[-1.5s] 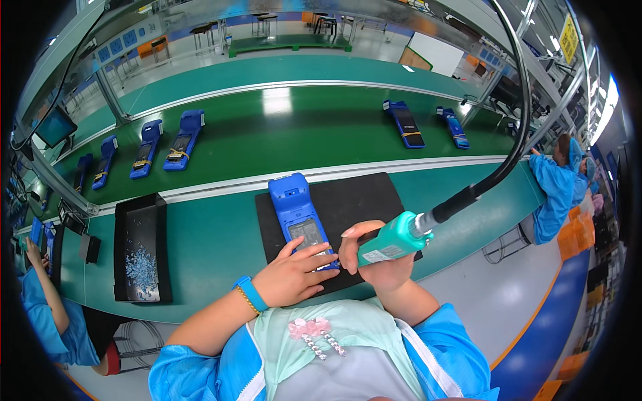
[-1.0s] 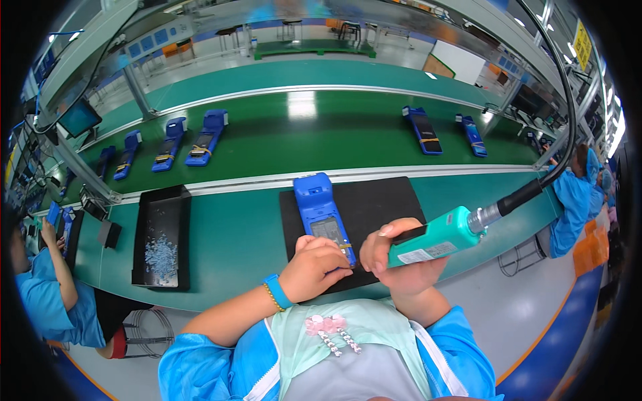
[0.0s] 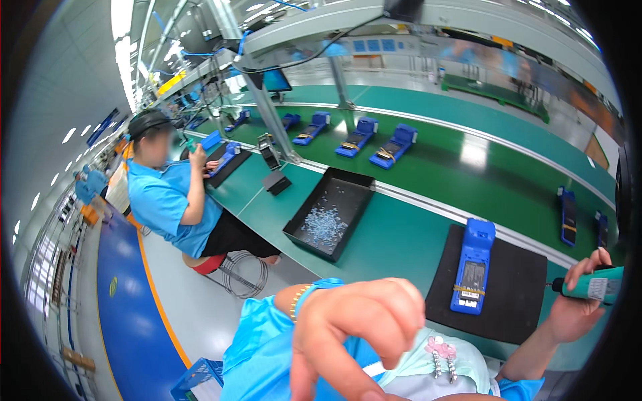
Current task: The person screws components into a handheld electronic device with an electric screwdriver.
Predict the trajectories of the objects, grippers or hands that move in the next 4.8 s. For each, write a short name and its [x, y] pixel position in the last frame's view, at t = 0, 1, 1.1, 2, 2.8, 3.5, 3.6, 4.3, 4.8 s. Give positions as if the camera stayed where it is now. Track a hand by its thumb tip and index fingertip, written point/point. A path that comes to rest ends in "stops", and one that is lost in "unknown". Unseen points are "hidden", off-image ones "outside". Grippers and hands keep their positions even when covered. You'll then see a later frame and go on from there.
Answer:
teal electric screwdriver: [594, 286] hidden hidden hidden hidden hidden hidden [511, 226] [497, 175]
blue handheld payment terminal: [473, 266] [473, 266] [475, 264] [464, 256] [458, 205] [451, 161] [461, 163] [435, 154] [435, 154]
left hand: [313, 400]/[370, 392] [463, 296]/[473, 246] [460, 309]/[474, 250] [446, 304]/[449, 247] [451, 215]/[450, 211] [456, 192]/[435, 163] [465, 195]/[447, 165] [524, 273]/[537, 185] [513, 197]/[509, 158]

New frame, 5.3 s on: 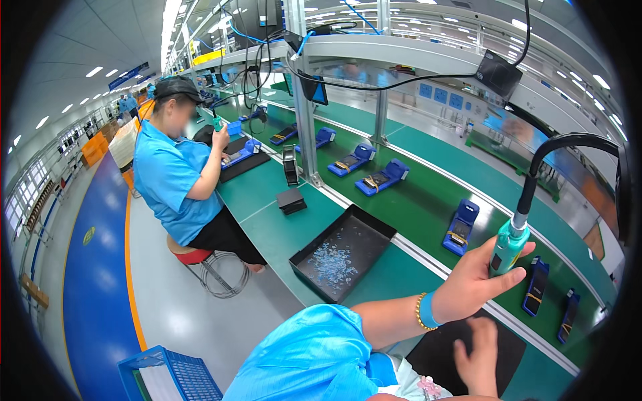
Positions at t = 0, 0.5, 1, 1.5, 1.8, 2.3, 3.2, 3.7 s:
teal electric screwdriver: [508, 251] [511, 252] [496, 249] [488, 266] [488, 269] [488, 274] [495, 273] [547, 290]
blue handheld payment terminal: [569, 316] [569, 316] [569, 316] [569, 316] [569, 316] [564, 312] [533, 333] [479, 367]
yellow rubber band: [566, 327] [566, 327] [566, 327] [566, 327] [566, 327] [562, 324] [528, 357] [471, 382]
left hand: [516, 280]/[521, 229] [520, 283]/[531, 246] [505, 289]/[516, 229] [508, 284]/[516, 230] unknown
right hand: [460, 348]/[472, 325] [429, 365]/[439, 335] [428, 372]/[440, 346] [464, 357]/[478, 335] [516, 341]/[537, 325] [548, 329]/[568, 330] [532, 359]/[518, 345] [487, 387]/[465, 375]

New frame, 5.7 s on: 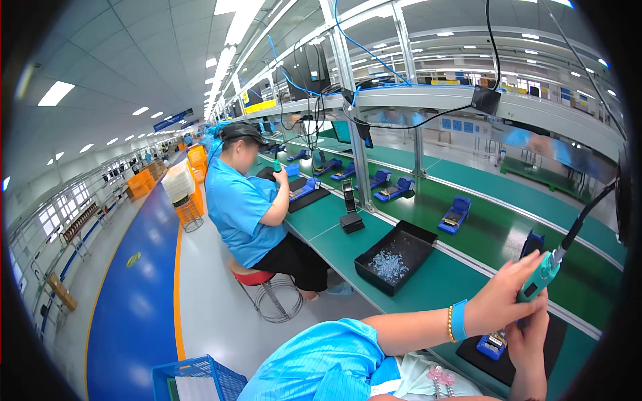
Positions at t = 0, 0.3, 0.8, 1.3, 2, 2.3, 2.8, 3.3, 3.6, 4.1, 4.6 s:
teal electric screwdriver: [539, 278] [556, 277] hidden hidden [587, 308] [579, 297] [564, 294] [559, 293] [558, 300] [538, 299] [534, 299]
left hand: [533, 301]/[543, 251] [522, 328]/[535, 255] [474, 337]/[490, 299] [467, 357]/[483, 330] [485, 330]/[486, 326] [486, 330]/[487, 326] [485, 333]/[492, 325] [481, 341]/[495, 335] [464, 347]/[481, 341] [464, 350]/[483, 340] [468, 344]/[483, 338]
right hand: [513, 320]/[532, 278] [531, 311]/[551, 269] unknown

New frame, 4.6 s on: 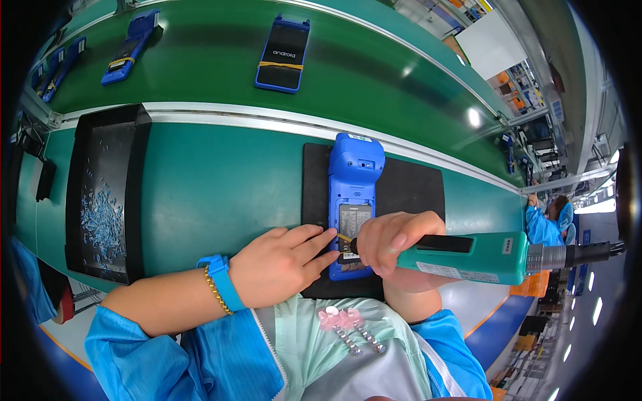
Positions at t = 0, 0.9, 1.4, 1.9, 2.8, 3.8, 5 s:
teal electric screwdriver: [458, 257] [452, 270] [484, 266] [482, 255] [474, 253] [494, 255] [479, 283]
left hand: [313, 274]/[331, 253] [311, 274]/[332, 253] [308, 274]/[333, 253] [325, 290]/[355, 264] unknown
right hand: [446, 254]/[395, 246] [415, 271]/[384, 264] [495, 269]/[433, 251] [500, 268]/[437, 239] [491, 263]/[426, 236] [510, 273]/[450, 242] [457, 283]/[428, 273]

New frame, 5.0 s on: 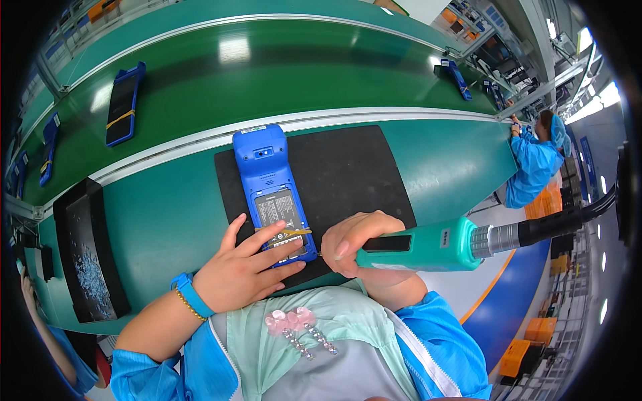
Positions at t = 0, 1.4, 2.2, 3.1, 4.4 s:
teal electric screwdriver: [413, 247] [412, 278] [299, 305] [268, 334] [448, 255]
left hand: [279, 292]/[300, 269] [273, 296]/[286, 281] [268, 297]/[282, 272] [267, 294]/[283, 274] [277, 273]/[279, 260]
right hand: [376, 254]/[335, 250] [417, 271]/[344, 273] [349, 285]/[282, 286] [272, 316]/[272, 302] [463, 258]/[374, 234]

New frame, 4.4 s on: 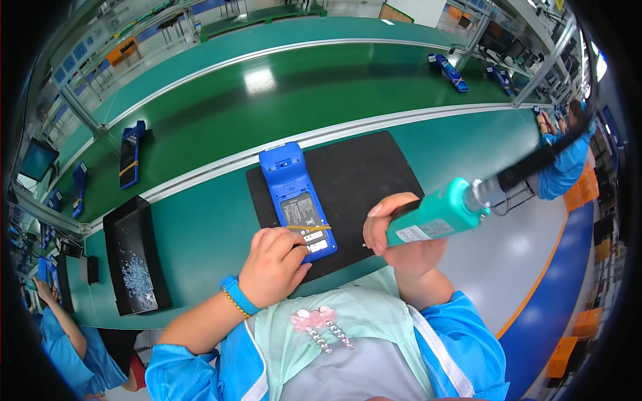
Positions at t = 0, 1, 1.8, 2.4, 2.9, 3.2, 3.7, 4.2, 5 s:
teal electric screwdriver: [429, 219] [361, 145] [320, 137] stops
blue handheld payment terminal: [297, 202] [297, 202] [297, 202] [295, 197] [189, 184] [196, 182] [202, 180] [193, 178] [172, 185]
yellow rubber band: [310, 229] [310, 229] [310, 229] [303, 229] [214, 216] [211, 218] [216, 219] [216, 233] [223, 244]
left hand: [306, 269]/[306, 255] [295, 264]/[295, 256] [281, 218]/[269, 192] [267, 211]/[261, 192] [169, 200]/[206, 160] [178, 192]/[210, 163] [187, 179]/[207, 166] [189, 179]/[205, 170] [145, 180]/[176, 173]
right hand: [456, 227]/[373, 215] [359, 168]/[378, 143] [335, 160]/[363, 118] [298, 253]/[316, 197] [222, 243]/[212, 185] [228, 224]/[221, 209] [222, 220]/[229, 215] [225, 253]/[235, 240] [227, 245]/[241, 239]

